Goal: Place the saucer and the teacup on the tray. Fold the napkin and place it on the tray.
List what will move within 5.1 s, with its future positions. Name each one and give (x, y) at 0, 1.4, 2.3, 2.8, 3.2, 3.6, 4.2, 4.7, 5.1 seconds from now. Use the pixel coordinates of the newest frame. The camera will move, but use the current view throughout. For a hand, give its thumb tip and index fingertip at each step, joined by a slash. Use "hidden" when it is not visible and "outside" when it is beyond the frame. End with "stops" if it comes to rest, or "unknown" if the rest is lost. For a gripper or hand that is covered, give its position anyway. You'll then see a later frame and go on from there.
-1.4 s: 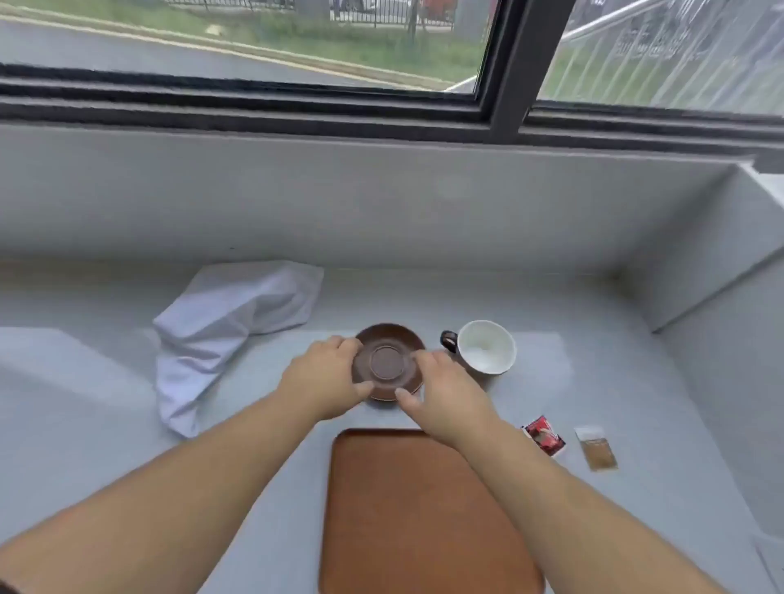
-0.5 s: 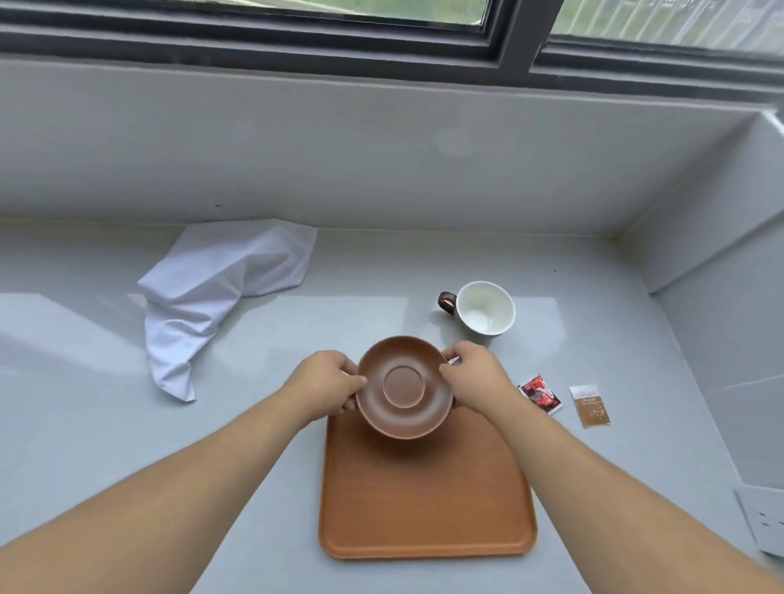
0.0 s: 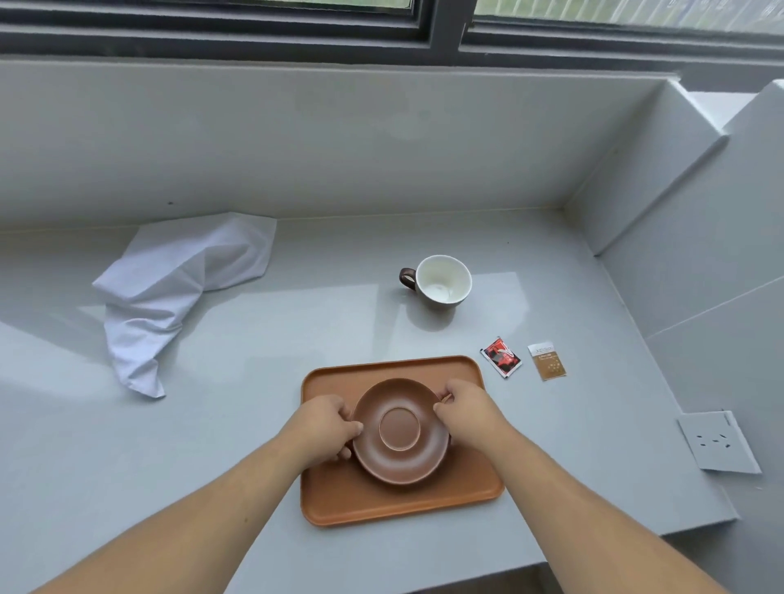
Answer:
brown saucer: (399, 430) (360, 436) stops
brown teacup with white inside: (442, 282) (440, 288) (398, 413) (403, 424) (402, 426) (403, 425) (392, 423) stops
white cloth napkin: (172, 277) (172, 277) (172, 277) (172, 277) (172, 277) (172, 277) (172, 277) (170, 277) (136, 280)
left hand: (353, 425)/(344, 429) (400, 290)/(406, 288) (357, 424)/(347, 438) (364, 436)/(352, 449) (364, 433)/(353, 446) (363, 433)/(356, 438) (143, 384)/(140, 364) (97, 350)/(127, 324) outside
right hand: (444, 406)/(441, 407) (463, 290)/(455, 281) (429, 409)/(415, 395) (433, 415)/(419, 403) (431, 417)/(421, 406) (424, 388)/(428, 397) (229, 358)/(234, 354) (103, 369)/(140, 332) outside/(6, 252)

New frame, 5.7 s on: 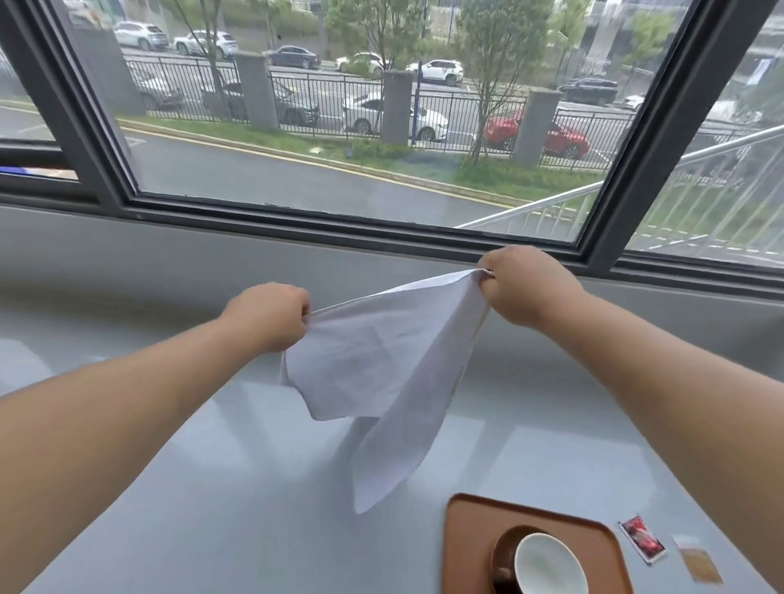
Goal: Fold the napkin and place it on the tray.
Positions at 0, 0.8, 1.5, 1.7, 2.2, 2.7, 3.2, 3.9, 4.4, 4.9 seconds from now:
white cloth napkin: (392, 361) (348, 370) (323, 525) (333, 510) (341, 496) (343, 493) (345, 487) (351, 458) stops
left hand: (292, 316)/(300, 324) (216, 358)/(210, 361) (193, 534)/(182, 542) (233, 462)/(227, 470) (280, 407)/(274, 413) (278, 421)/(277, 414) (240, 518)/(249, 493) (276, 412)/(263, 424) (286, 414)/(282, 404) (276, 416)/(269, 409)
right hand: (486, 271)/(494, 291) (477, 397)/(465, 400) (425, 584)/outside (432, 514)/(430, 521) (448, 455)/(450, 462) (437, 460)/(441, 449) (417, 561)/(417, 549) (436, 434)/(441, 444) (444, 444)/(450, 452) (442, 449)/(445, 442)

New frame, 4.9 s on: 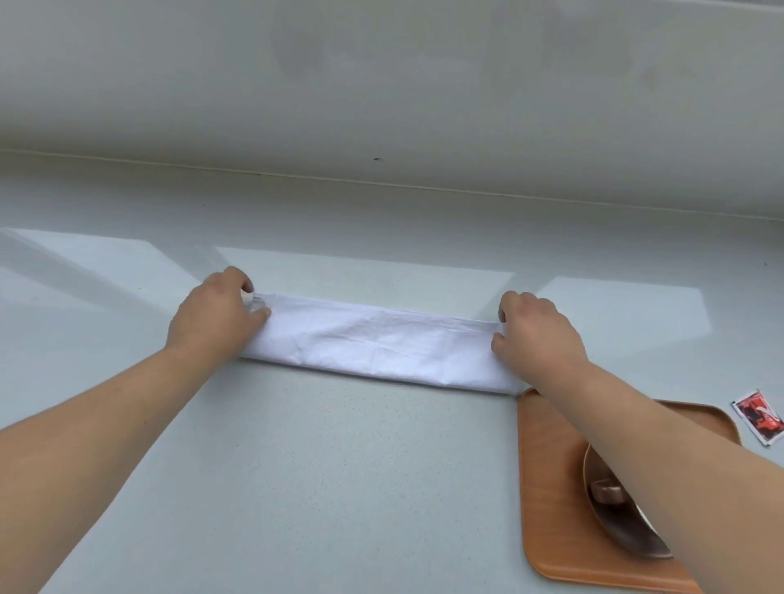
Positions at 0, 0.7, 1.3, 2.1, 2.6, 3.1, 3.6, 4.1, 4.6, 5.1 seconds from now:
white cloth napkin: (377, 343) (352, 393) (367, 368) (356, 377) (395, 380) (411, 397) (439, 403) (433, 392) (418, 407) (414, 439)
left hand: (261, 307)/(248, 298) (221, 411)/(217, 416) (247, 332)/(221, 342) (324, 333)/(325, 313) (459, 431)/(457, 378) (436, 424)/(442, 393) (438, 384)/(427, 379) (425, 409)/(400, 376) (423, 418)/(399, 411) (434, 427)/(421, 412)
right hand: (507, 335)/(511, 324) (484, 426)/(485, 426) (489, 362)/(503, 362) (445, 386)/(446, 383) (455, 377)/(451, 383) (461, 403)/(452, 382) (466, 406)/(448, 389) (462, 391)/(452, 372) (454, 370)/(439, 385) (484, 359)/(437, 377)

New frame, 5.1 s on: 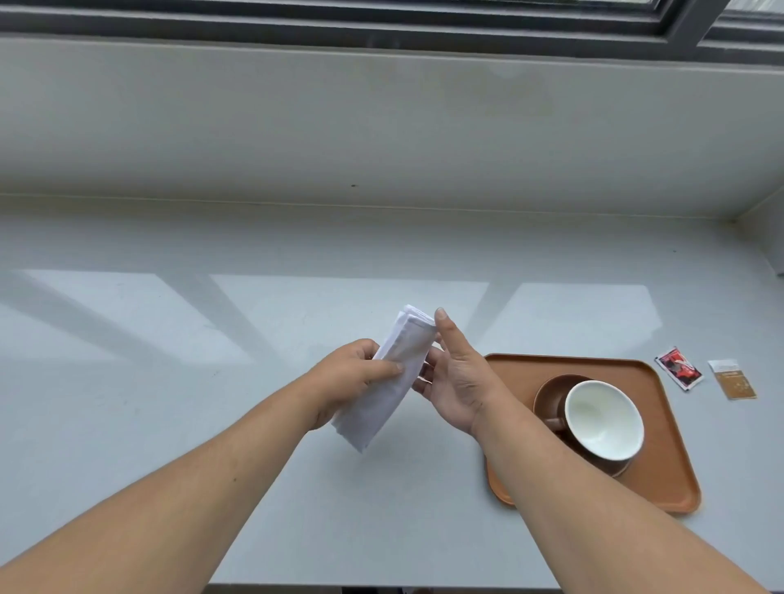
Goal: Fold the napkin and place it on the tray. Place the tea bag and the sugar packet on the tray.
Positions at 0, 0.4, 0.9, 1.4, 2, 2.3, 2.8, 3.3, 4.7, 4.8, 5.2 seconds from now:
white cloth napkin: (386, 380) (404, 397) (495, 380) (504, 424) (503, 428) (503, 408) (504, 430) (505, 432) (510, 435) (512, 394) (512, 394)
left hand: (400, 368)/(393, 367) (421, 385)/(419, 384) (492, 439)/(503, 454) (506, 473)/(495, 491) (514, 477)/(477, 492) (483, 480)/(472, 487) (512, 479)/(474, 497) (538, 490)/(483, 494) (501, 404)/(467, 436) (506, 369)/(487, 401) (683, 354)/(652, 350)
right hand: (432, 309)/(401, 329) (420, 349)/(414, 341) (514, 314)/(515, 322) (519, 355)/(524, 360) (502, 357)/(513, 345) (506, 476)/(528, 473) (497, 362)/(502, 373) (501, 363)/(496, 372) (512, 360)/(507, 366) (553, 345)/(545, 351) (727, 361)/(710, 338)

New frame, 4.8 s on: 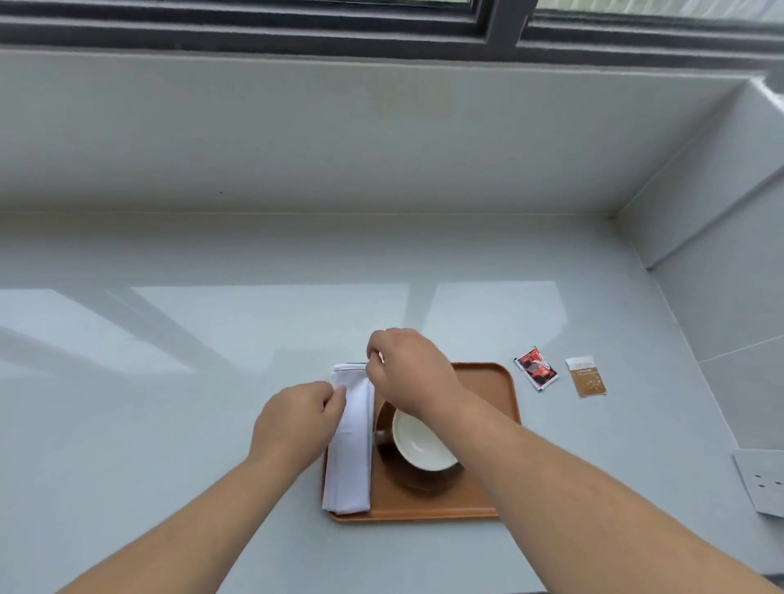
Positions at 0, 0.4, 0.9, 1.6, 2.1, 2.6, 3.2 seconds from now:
red tea bag packet: (535, 367) (535, 367) (548, 372) (473, 370) (466, 385) stops
brown sugar packet: (586, 376) (587, 377) (589, 378) (507, 378) (496, 391) stops
left hand: (337, 383)/(310, 418) (519, 358)/(498, 354) (546, 370)/(530, 352) (476, 368)/(466, 361) (465, 384)/(444, 365) (476, 392)/(453, 375) (475, 390)/(453, 375)
right hand: (380, 356)/(378, 362) (569, 361)/(559, 338) (598, 377)/(595, 364) (512, 373)/(513, 372) (494, 380)/(510, 370) (494, 394)/(515, 387) (491, 386)/(509, 385)

